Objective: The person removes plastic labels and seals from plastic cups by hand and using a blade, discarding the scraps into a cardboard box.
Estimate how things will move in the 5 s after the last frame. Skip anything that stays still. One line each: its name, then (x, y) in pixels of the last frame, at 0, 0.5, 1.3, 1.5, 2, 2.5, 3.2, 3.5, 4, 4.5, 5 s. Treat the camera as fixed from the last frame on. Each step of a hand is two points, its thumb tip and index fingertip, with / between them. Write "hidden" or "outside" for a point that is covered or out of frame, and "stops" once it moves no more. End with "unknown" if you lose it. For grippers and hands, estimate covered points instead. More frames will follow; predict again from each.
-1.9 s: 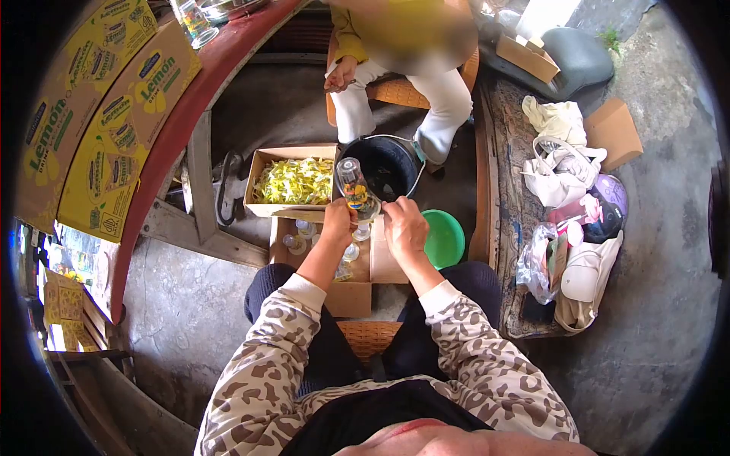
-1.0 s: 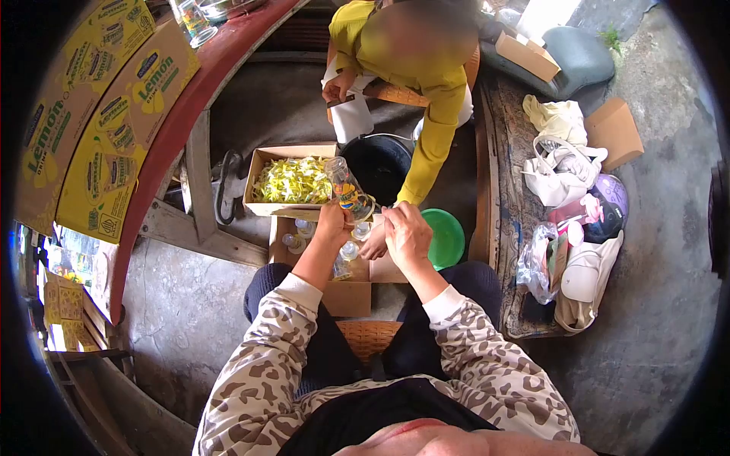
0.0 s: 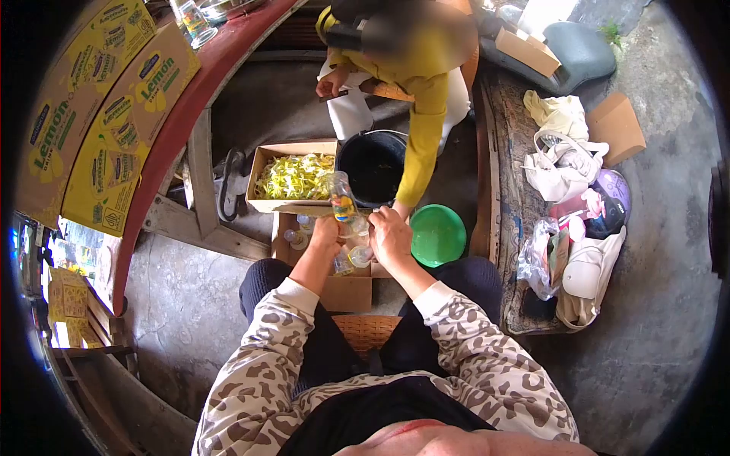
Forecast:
clear plastic cup with colorful print and yellow rim: (344, 205) (325, 208) (324, 209) (328, 207) (332, 204) (343, 215) (347, 217) (343, 214) (359, 197) (364, 209) (357, 196)
thin metal blade: (365, 218) (359, 218) (357, 217) (361, 216) (366, 217) (375, 202) (368, 209) (379, 199) (391, 194) (423, 181) (428, 182)
left hand: (338, 216)/(342, 214) (318, 210)/(327, 208) (325, 211)/(331, 212) (330, 212)/(337, 210) (329, 203)/(336, 203) (344, 203)/(348, 203) (347, 200)/(352, 203) (343, 200)/(349, 201) (341, 199)/(353, 202) (354, 202)/(348, 197) (363, 210)/(350, 198)
right hand: (374, 228)/(373, 224) (373, 226)/(373, 223) (369, 232)/(367, 229) (373, 229)/(370, 225) (372, 222)/(374, 215) (377, 220)/(375, 211) (374, 221)/(377, 219) (383, 211)/(388, 211) (390, 203)/(396, 203) (418, 189)/(425, 192) (424, 193)/(429, 193)

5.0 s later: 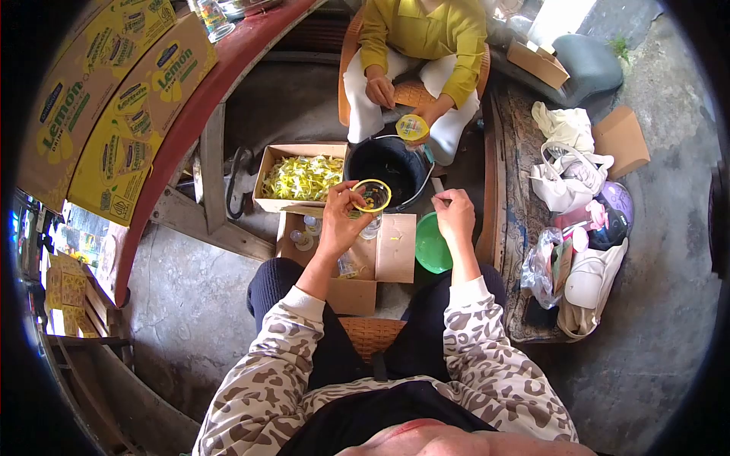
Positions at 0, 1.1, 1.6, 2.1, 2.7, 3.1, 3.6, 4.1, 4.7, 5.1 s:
clear plastic cup with colorful print and yellow rim: (370, 198) (370, 200) (317, 204) (65, 309) (72, 272) (79, 265) (77, 262) (85, 245) (78, 241) (78, 241)
thin metal blade: (439, 188) (405, 193) (412, 192) (413, 191) (419, 192) (416, 192) (427, 191) (425, 192) (422, 193) (420, 195)
left hand: (375, 213)/(363, 200) (377, 215)/(357, 180) (324, 213)/(307, 186) (81, 297)/(53, 281) (70, 251)/(77, 240) (90, 249)/(96, 248) (95, 267)/(102, 247) (101, 239)/(89, 246) (98, 244)/(83, 244) (295, 226)/(293, 206)
right hand: (435, 198)/(439, 199) (412, 202)/(414, 197) (420, 203)/(422, 194) (420, 200)/(424, 193) (425, 202)/(429, 196) (423, 203)/(428, 195) (433, 203)/(438, 194) (431, 204)/(436, 196) unknown

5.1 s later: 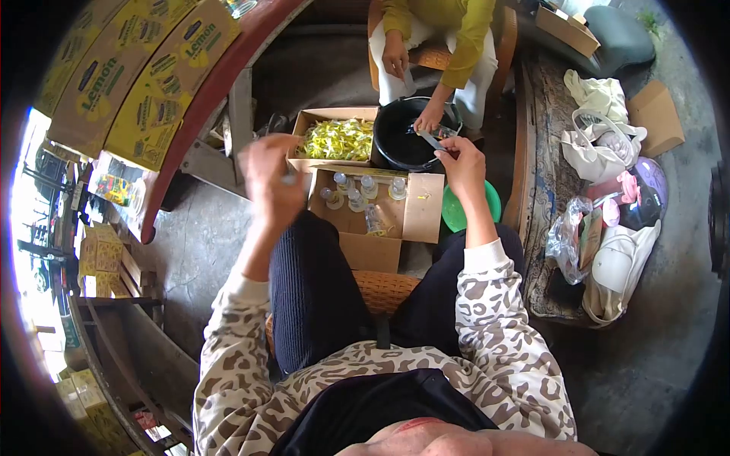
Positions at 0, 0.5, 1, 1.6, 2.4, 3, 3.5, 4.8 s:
thin metal blade: (433, 142) (436, 136) (433, 138) (431, 136) (427, 131) (405, 141) stops
clear plastic cup with yellow lemon seal: (397, 188) (397, 188) (395, 196) (393, 205) (377, 150) (392, 150) stops
left hand: (300, 160)/(297, 140) (377, 205)/(375, 196) (402, 196)/(400, 186) (399, 202)/(394, 189) (382, 182)/(389, 153) (395, 168)/(390, 141) (399, 161)/(390, 140) (403, 161)/(393, 139)
right hand: (438, 153)/(443, 146) (443, 147)/(448, 140) (440, 147)/(443, 141) (437, 145)/(439, 138) (436, 138)/(439, 136) (418, 148)/(412, 139) (413, 147)/(406, 138) (411, 147)/(406, 138)

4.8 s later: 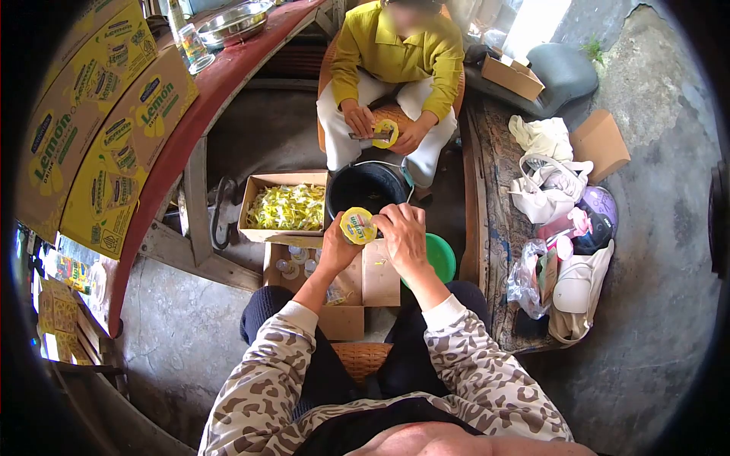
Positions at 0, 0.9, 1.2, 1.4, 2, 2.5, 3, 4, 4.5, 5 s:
thin metal blade: (372, 222) (396, 205) (399, 202) (400, 201) (405, 200) (400, 202) (401, 200) (396, 199) (371, 211) (371, 213)
clear plastic cup with yellow lemon seal: (357, 227) (345, 205) (351, 195) (356, 191) (357, 195) (359, 193) (361, 190) (355, 219) (366, 219) (368, 221)
left hand: (368, 240)/(357, 218) (364, 226)/(353, 203) (361, 209)/(346, 189) (363, 203)/(348, 187) (363, 209)/(348, 191) (365, 206)/(351, 190) (375, 204)/(361, 182) (375, 234)/(360, 208) (385, 230)/(367, 207) (386, 231)/(367, 209)
right hand: (379, 229)/(373, 221) (408, 209)/(409, 207) (411, 208)/(412, 206) (411, 207)/(412, 204) (414, 208)/(417, 204) (410, 211)/(413, 207) (410, 208)/(413, 205) (407, 207)/(407, 204) (388, 218)/(380, 210) (386, 221)/(378, 213)

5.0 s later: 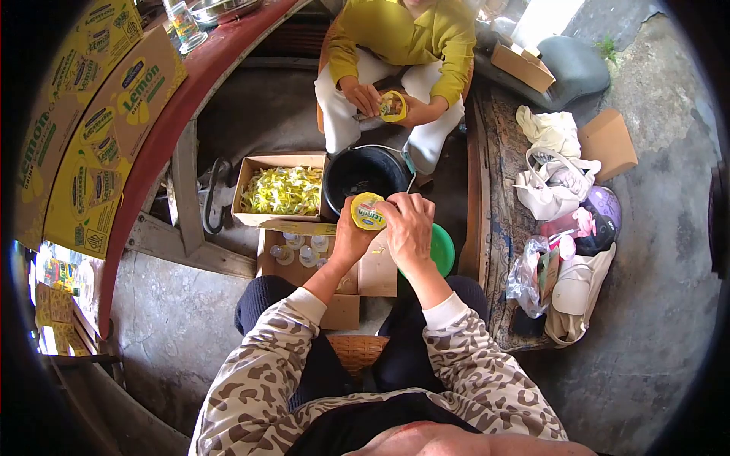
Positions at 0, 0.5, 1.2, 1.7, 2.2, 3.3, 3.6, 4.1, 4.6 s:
thin metal blade: (372, 205) (372, 205) (373, 204) (404, 195) stops
clear plastic cup with yellow lemon seal: (367, 212) (361, 208) (359, 204) (353, 194) (351, 197) (361, 195) (359, 189) (355, 207) (361, 201)
left hand: (386, 223)/(367, 200) (379, 219)/(358, 196) (379, 216)/(354, 192) (370, 206)/(348, 183) (370, 197)/(355, 184) (366, 183)/(368, 193) (361, 179)/(365, 192) (360, 205)/(349, 194) (360, 208)/(357, 191)
right hand: (387, 214)/(379, 206) (387, 214)/(382, 205) (391, 210)/(386, 202) (418, 202)/(414, 196) (421, 199)/(420, 194) (418, 198)/(420, 193) stops

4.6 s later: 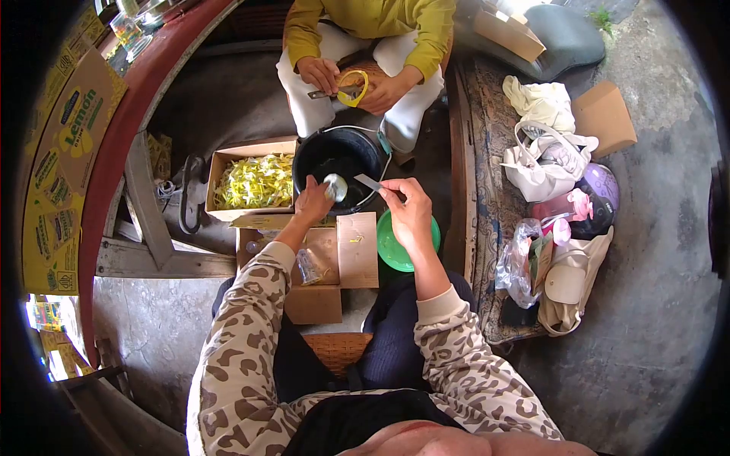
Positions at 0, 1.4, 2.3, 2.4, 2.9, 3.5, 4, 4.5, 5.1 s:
thin metal blade: (368, 182) (369, 183) (372, 181) (372, 180) (354, 184) (319, 221) (314, 219) (313, 225) (313, 228)
clear plastic cup with yellow lemon seal: (332, 189) (329, 194) (333, 179) (328, 180) (317, 184) (291, 220) stops
left hand: (332, 197)/(328, 179) (327, 194)/(324, 200) (327, 195)/(317, 179) (327, 196)/(316, 183) (322, 215)/(303, 185) (313, 236)/(295, 204) (304, 221)/(287, 198) (307, 227)/(288, 205) (308, 236)/(298, 212)
right hand: (384, 190)/(385, 185) (384, 190)/(384, 184) (384, 189)/(385, 183) (384, 187)/(385, 181) (367, 193)/(367, 188) (347, 221)/(340, 218) (342, 228)/(332, 219) (340, 235)/(329, 224) (337, 235)/(325, 226)

